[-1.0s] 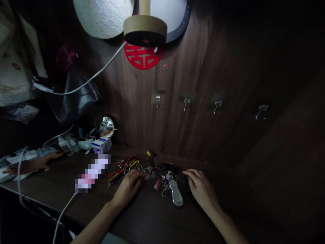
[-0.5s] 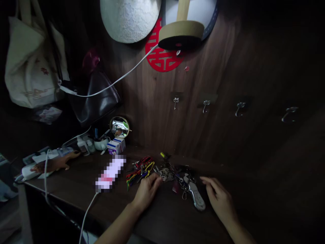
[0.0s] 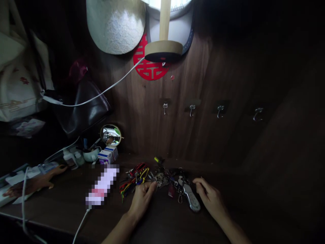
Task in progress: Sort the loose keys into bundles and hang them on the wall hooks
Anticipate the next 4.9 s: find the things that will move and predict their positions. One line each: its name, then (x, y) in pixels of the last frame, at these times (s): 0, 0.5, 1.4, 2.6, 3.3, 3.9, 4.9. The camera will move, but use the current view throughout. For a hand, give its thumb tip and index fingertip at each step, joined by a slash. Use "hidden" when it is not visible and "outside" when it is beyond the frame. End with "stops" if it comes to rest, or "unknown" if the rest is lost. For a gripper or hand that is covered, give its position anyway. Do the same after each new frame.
keys with yellow tag: (157, 161) (157, 161) (157, 160) (176, 176) (209, 150) (219, 124) (216, 125)
left hand: (156, 183)/(148, 195) (112, 158)/(125, 176) (159, 162)/(162, 161) (175, 175)/(176, 178) (161, 174)/(162, 174) stops
right hand: (196, 184)/(193, 185) (231, 159)/(213, 180) (177, 181)/(174, 184) (182, 177)/(180, 179) (217, 144)/(216, 147) (222, 116)/(223, 119) (194, 163)/(193, 163)

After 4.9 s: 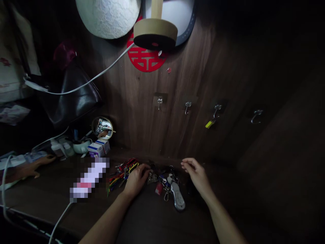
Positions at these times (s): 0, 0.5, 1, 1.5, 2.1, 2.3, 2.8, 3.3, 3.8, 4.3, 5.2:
keychain with silver remote: (178, 197) (178, 197) (178, 197) (182, 202) (181, 200) (181, 199) (189, 200) (188, 196) stops
left hand: (148, 171)/(151, 171) (149, 175)/(153, 174) (149, 176)/(154, 175) (152, 177)/(154, 166) (145, 173)/(151, 166) (158, 183)/(166, 175) (157, 181)/(155, 184) (157, 179)/(155, 183) (155, 178)/(156, 179) (153, 177)/(157, 172) (145, 171)/(150, 170)
right hand: (184, 162)/(183, 162) (177, 172)/(174, 173) (167, 189)/(163, 180) (175, 184)/(168, 179) (176, 181)/(170, 178) (176, 179)/(171, 178) (184, 175)/(180, 178) (173, 185)/(172, 181) (175, 183)/(175, 182) (174, 180)/(171, 179) (165, 182)/(160, 184)

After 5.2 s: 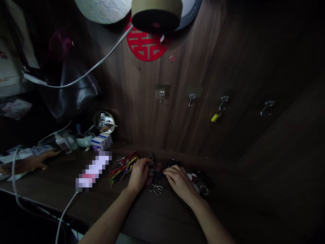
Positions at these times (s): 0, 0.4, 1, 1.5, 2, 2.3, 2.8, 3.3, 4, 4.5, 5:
small bunch of brass keys: hidden hidden hidden (158, 167) (165, 169) (168, 170) (164, 167) (170, 164) (165, 169) stops
left hand: (147, 164)/(152, 163) (148, 166)/(152, 160) (151, 159)/(151, 162) (157, 161)/(156, 165) (165, 172)/(164, 166) (168, 176)/(169, 172) (163, 169)/(163, 170) (162, 168)/(162, 163) (166, 172)/(165, 166) (164, 170)/(167, 167) (163, 168)/(165, 167)
right hand: (167, 175)/(162, 176) (174, 174)/(170, 177) (172, 169)/(168, 170) (164, 171)/(162, 166) (170, 167)/(169, 166) (174, 163)/(172, 164) (171, 166)/(168, 168) (175, 164)/(172, 168) (169, 165)/(168, 172) (170, 166)/(168, 165) (173, 166)/(172, 168)

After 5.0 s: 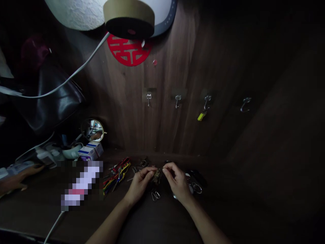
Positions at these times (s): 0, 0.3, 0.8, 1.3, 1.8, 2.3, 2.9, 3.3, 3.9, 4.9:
small bunch of brass keys: (158, 175) (177, 163) (210, 116) (205, 118) stops
small bunch of dark keys: (144, 163) (144, 163) (144, 163) (144, 163) (144, 163) (144, 163) (143, 163) (143, 163) (152, 167) (165, 167)
left hand: (154, 172)/(158, 170) (155, 174)/(158, 173) (154, 170)/(157, 174) (153, 168)/(156, 173) (135, 162)/(137, 161) (138, 164)/(139, 158) (147, 165)/(150, 163) (146, 160)/(146, 162) (152, 160)/(150, 164) (165, 171)/(166, 164)
right hand: (165, 169)/(164, 171) (181, 157)/(180, 158) (213, 110)/(215, 112) (208, 115)/(209, 116) (187, 143)/(188, 142) (159, 172)/(155, 174) (159, 174)/(156, 177) (162, 169)/(156, 167) (159, 169)/(156, 168) (167, 159)/(167, 164)

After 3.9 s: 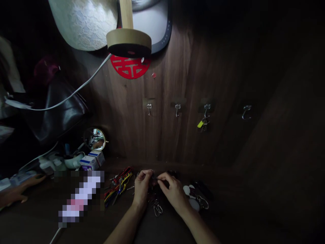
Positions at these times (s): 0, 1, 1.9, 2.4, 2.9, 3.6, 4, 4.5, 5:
small bunch of dark keys: (153, 179) (166, 179) (166, 176) (163, 176) (160, 177) (162, 176) (163, 176) (185, 162) (207, 129)
left hand: (153, 171)/(151, 175) (166, 183)/(167, 175) (164, 182)/(164, 174) (162, 180)/(164, 172) (159, 179)/(159, 173) (159, 178)/(160, 173) (160, 180)/(161, 175) (153, 175)/(154, 172) (154, 176)/(156, 173)
right hand: (160, 181)/(157, 179) (169, 169)/(169, 175) (168, 170)/(168, 173) (165, 174)/(165, 176) (163, 178)/(163, 181) (165, 174)/(165, 175) (165, 175)/(164, 176) (189, 159)/(189, 161) (212, 123)/(213, 126)

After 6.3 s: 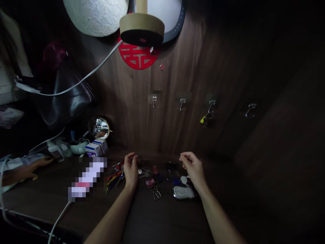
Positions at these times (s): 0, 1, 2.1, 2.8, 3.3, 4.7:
small ring of metal keys: (141, 163) (148, 166) (162, 168) (161, 167) (163, 168) (180, 159)
left hand: (136, 156)/(135, 154) (148, 161)/(147, 165) (161, 170)/(161, 167) (160, 168)/(160, 173) (159, 168)/(159, 163) (158, 167)/(158, 171)
right hand: (181, 155)/(181, 156) (166, 172)/(161, 172) (167, 167)/(164, 166) (166, 167)/(162, 164) (166, 165)/(165, 168) (183, 156)/(182, 158)

